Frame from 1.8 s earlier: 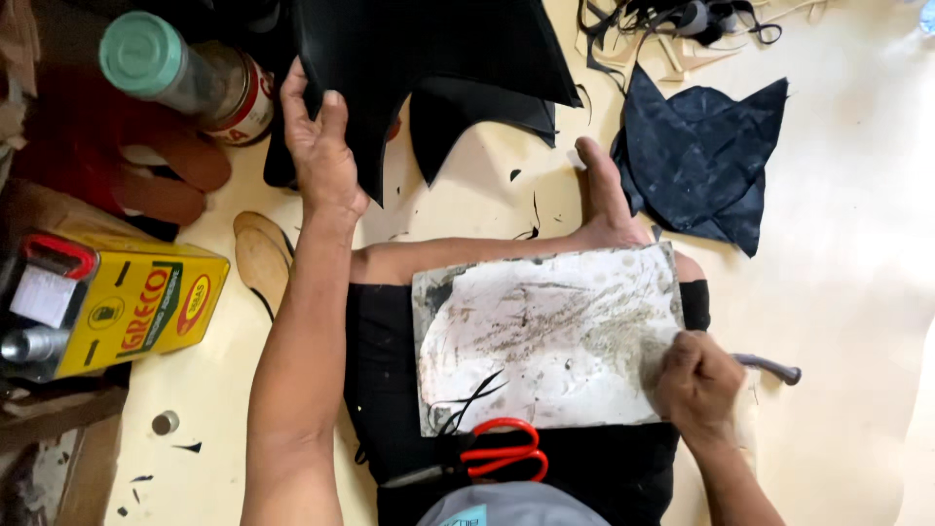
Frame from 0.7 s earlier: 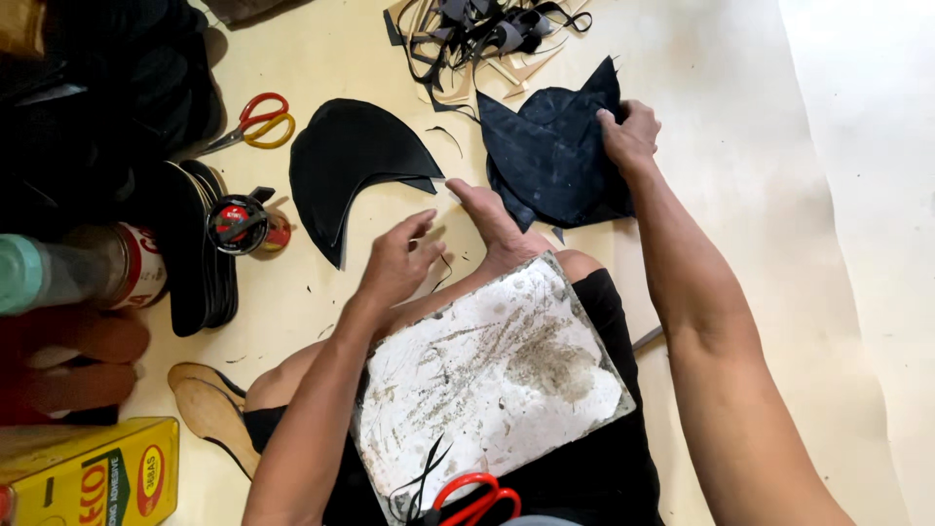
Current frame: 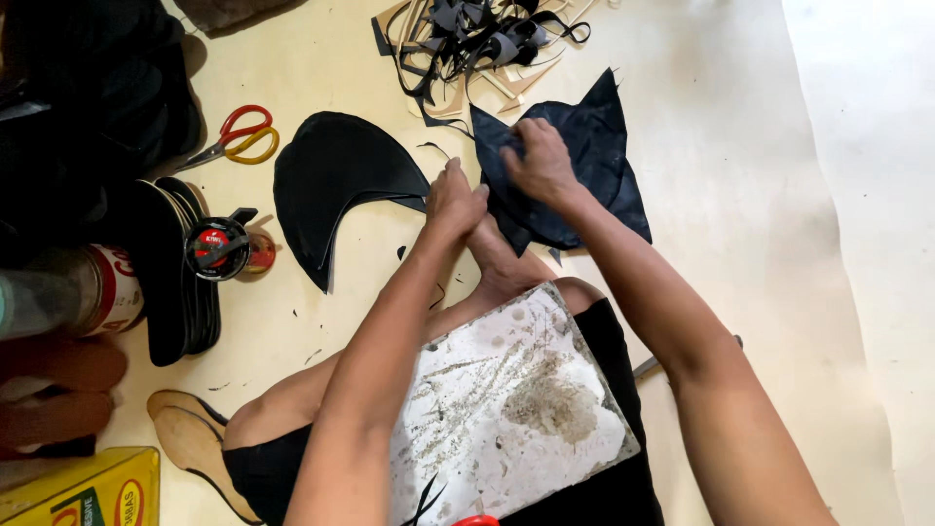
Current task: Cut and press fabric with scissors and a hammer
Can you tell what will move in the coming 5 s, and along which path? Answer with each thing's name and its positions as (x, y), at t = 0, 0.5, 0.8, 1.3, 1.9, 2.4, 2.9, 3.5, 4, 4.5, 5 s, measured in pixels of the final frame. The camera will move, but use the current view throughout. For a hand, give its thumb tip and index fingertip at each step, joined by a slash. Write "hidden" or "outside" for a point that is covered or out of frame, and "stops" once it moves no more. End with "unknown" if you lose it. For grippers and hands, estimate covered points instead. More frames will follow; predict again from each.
dark leather shoe upper with gray border: (548, 178) (537, 191) (536, 166) (547, 167) (525, 163) (528, 169) (529, 163) (664, 106) (812, 117) (511, 379) (396, 357)
left hand: (486, 188)/(460, 165) (495, 204)/(483, 170) (496, 205)/(511, 164) (513, 199)/(520, 187) (517, 192)/(518, 188) (515, 194)/(515, 195) (518, 192)/(518, 191) (500, 197)/(499, 201) (510, 210)/(483, 163) (423, 462)/(450, 396) (351, 425)/(339, 427)
right hand: (507, 149)/(515, 131) (502, 136)/(508, 121) (553, 142)/(559, 123) (558, 146)/(570, 135) (535, 187)/(537, 175) (553, 182)/(554, 172) (537, 195)/(537, 183) (722, 92)/(727, 83) (852, 57)/(847, 64) (536, 340)/(517, 244) (530, 393)/(464, 415)

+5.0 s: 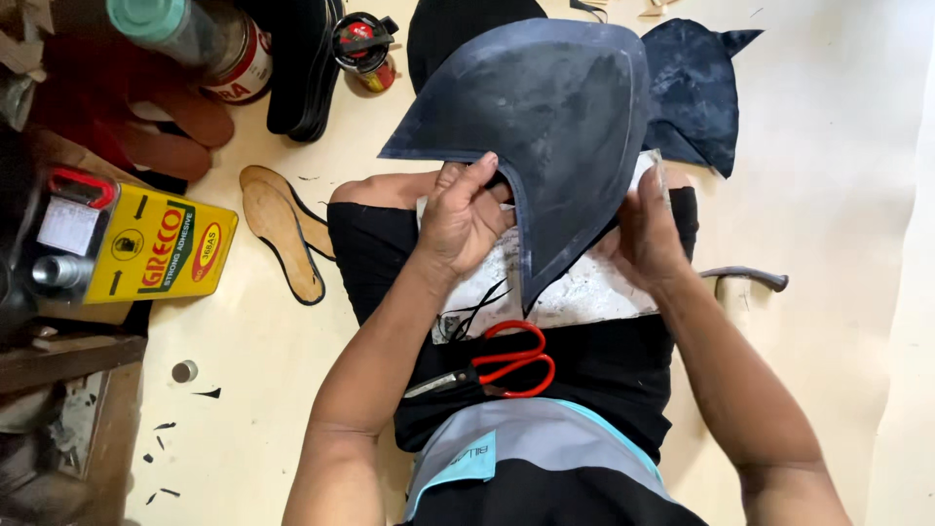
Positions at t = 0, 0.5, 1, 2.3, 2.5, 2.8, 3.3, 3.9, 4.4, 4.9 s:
dark leather shoe upper with gray border: (544, 129) (529, 200) (570, 218) (386, 188) (365, 176) (267, 177) (508, 272) (388, 175) (357, 176) (361, 180)
red-handled scissors: (479, 374) (479, 374) (479, 374) (479, 374) (475, 385) (518, 381) (652, 212) (594, 246) (509, 309) (510, 309)
left hand: (493, 166)/(489, 158) (433, 237)/(463, 216) (523, 254)/(515, 216) (401, 219)/(396, 197) (380, 228)/(371, 200) (304, 220)/(307, 193) (489, 326)/(498, 289) (388, 225)/(408, 196) (355, 216)/(374, 185) (360, 225)/(376, 195)
right hand: (670, 162)/(592, 184) (594, 235)/(625, 150) (645, 233)/(668, 193) (516, 334)/(517, 312) (498, 361)/(485, 350) (536, 381)/(512, 357) (578, 257)/(601, 224) (587, 258)/(554, 262) (487, 316)/(489, 307) (498, 306)/(503, 323)

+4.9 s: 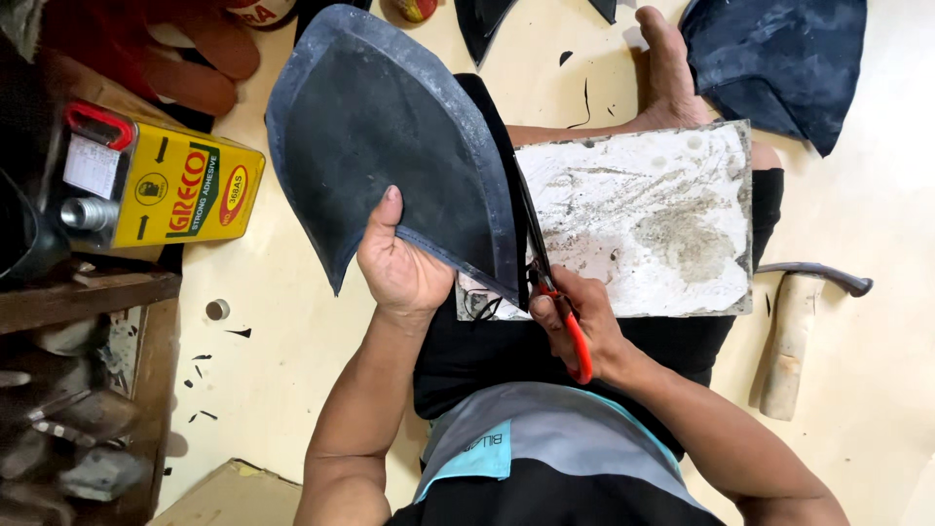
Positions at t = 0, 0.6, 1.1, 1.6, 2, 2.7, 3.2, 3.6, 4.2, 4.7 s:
dark leather shoe upper with gray border: (392, 139) (383, 143) (409, 157) (434, 168) (442, 246) (423, 239) (422, 242) (428, 259) (410, 264) (410, 277)
red-handled scissors: (545, 281) (538, 278) (550, 283) (550, 303) (546, 318) (546, 314) (544, 313) (553, 307) stops
left hand: (388, 192)/(408, 158) (383, 204)/(405, 164) (403, 219)/(418, 179) (438, 225)/(443, 192) (457, 286)/(454, 263) (441, 287)/(437, 257) (436, 289)/(431, 258) (433, 310)/(429, 275) (404, 310)/(401, 277) (395, 318)/(392, 276)
right hand: (535, 297)/(538, 312) (529, 297)/(524, 301) (544, 292)/(534, 301) (572, 303)/(523, 327) (553, 314)/(523, 355) (541, 320)/(534, 355) (552, 321)/(530, 345) (560, 317)/(537, 338) (558, 320)/(543, 351) (559, 320)/(550, 347)

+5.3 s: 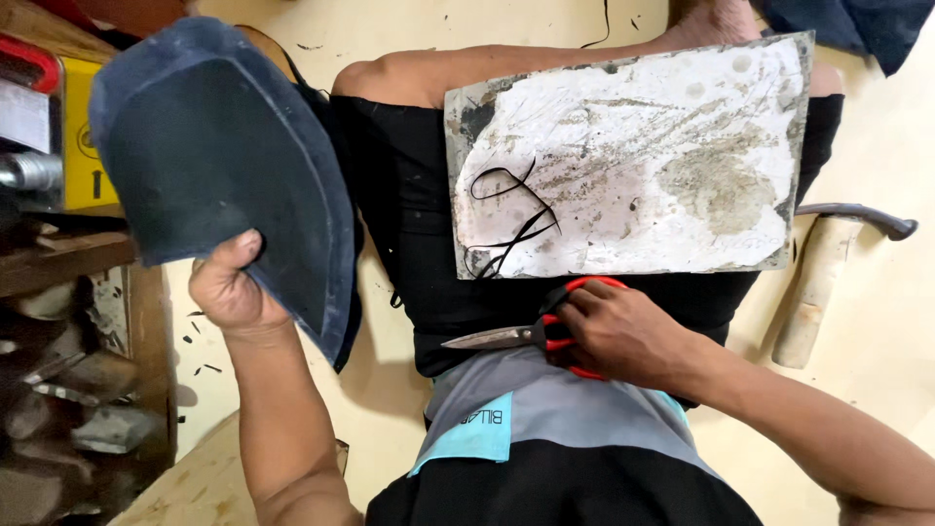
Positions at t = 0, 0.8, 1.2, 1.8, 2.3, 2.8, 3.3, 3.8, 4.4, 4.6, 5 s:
dark leather shoe upper with gray border: (226, 153) (254, 91) (232, 73) (453, 52) (588, 91) (586, 99) (596, 89) (637, 21) (675, 50) (676, 55) (664, 60)
red-handled scissors: (541, 335) (467, 330) (459, 337) (459, 337) (459, 337) (453, 334) (534, 325) (649, 307) (634, 288) stops
left hand: (249, 243)/(226, 178) (310, 130)/(292, 105) (281, 108)/(263, 84) (506, 170)/(507, 109) (504, 146)/(516, 117) (528, 118)/(532, 82) (528, 132)/(538, 90) (535, 91)/(549, 44) (591, 131)/(624, 81) (583, 139)/(619, 90) (573, 140)/(611, 90)
right hand: (558, 348)/(562, 317) (480, 322)/(479, 314) (487, 269)/(509, 185) (582, 163)/(596, 97) (683, 126)/(722, 59) (469, 325)/(469, 320) (577, 324)/(565, 305) (646, 338)/(617, 336) (616, 303)/(608, 314) (622, 301)/(614, 316) (624, 302)/(619, 319)

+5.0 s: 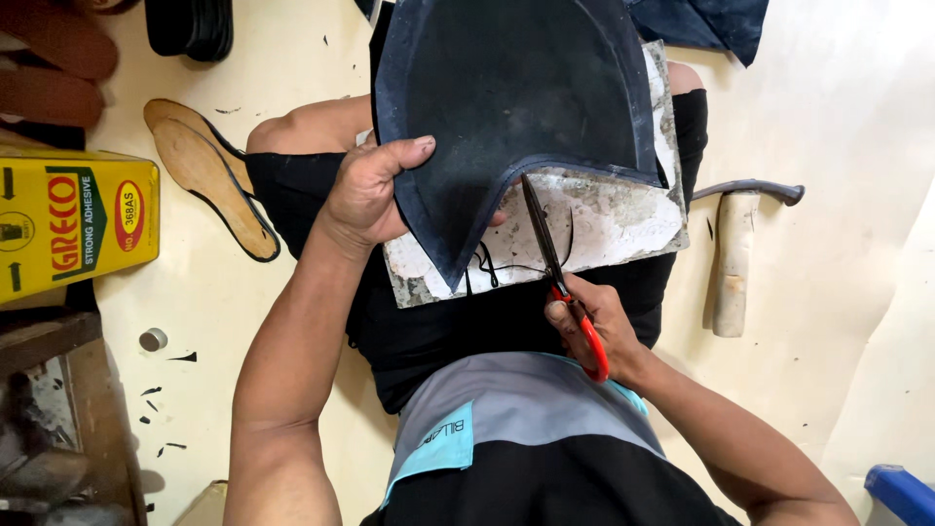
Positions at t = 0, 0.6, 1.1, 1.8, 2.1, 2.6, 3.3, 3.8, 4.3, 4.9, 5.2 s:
dark leather shoe upper with gray border: (507, 85) (503, 84) (487, 94) stops
left hand: (449, 163)/(471, 115) (451, 163)/(469, 114) (449, 167)/(464, 118) (442, 152)/(447, 105) (445, 149)/(449, 102) (443, 145)/(446, 103) (444, 140)/(446, 102) (443, 141)/(446, 105) stops

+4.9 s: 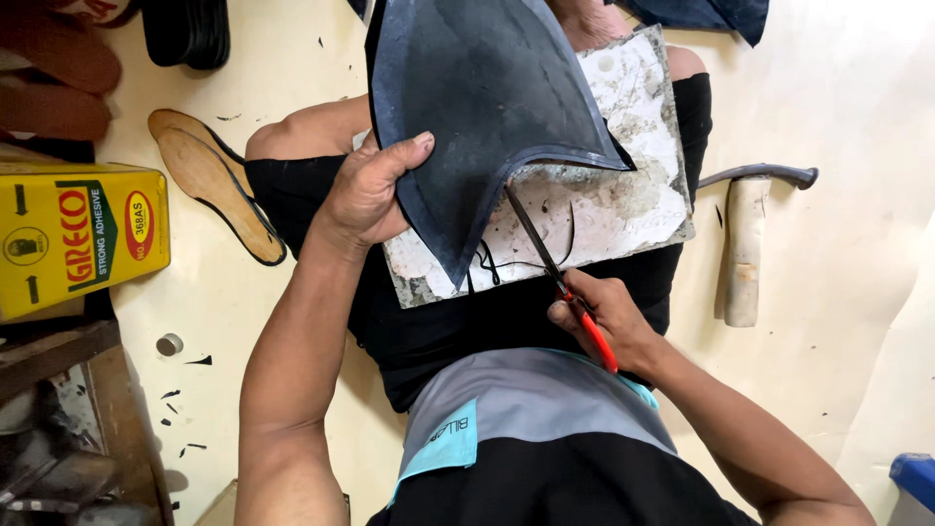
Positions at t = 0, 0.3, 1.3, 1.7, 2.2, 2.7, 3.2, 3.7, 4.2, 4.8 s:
left hand: (432, 144)/(434, 106) (433, 148)/(435, 109) (444, 157)/(470, 108) stops

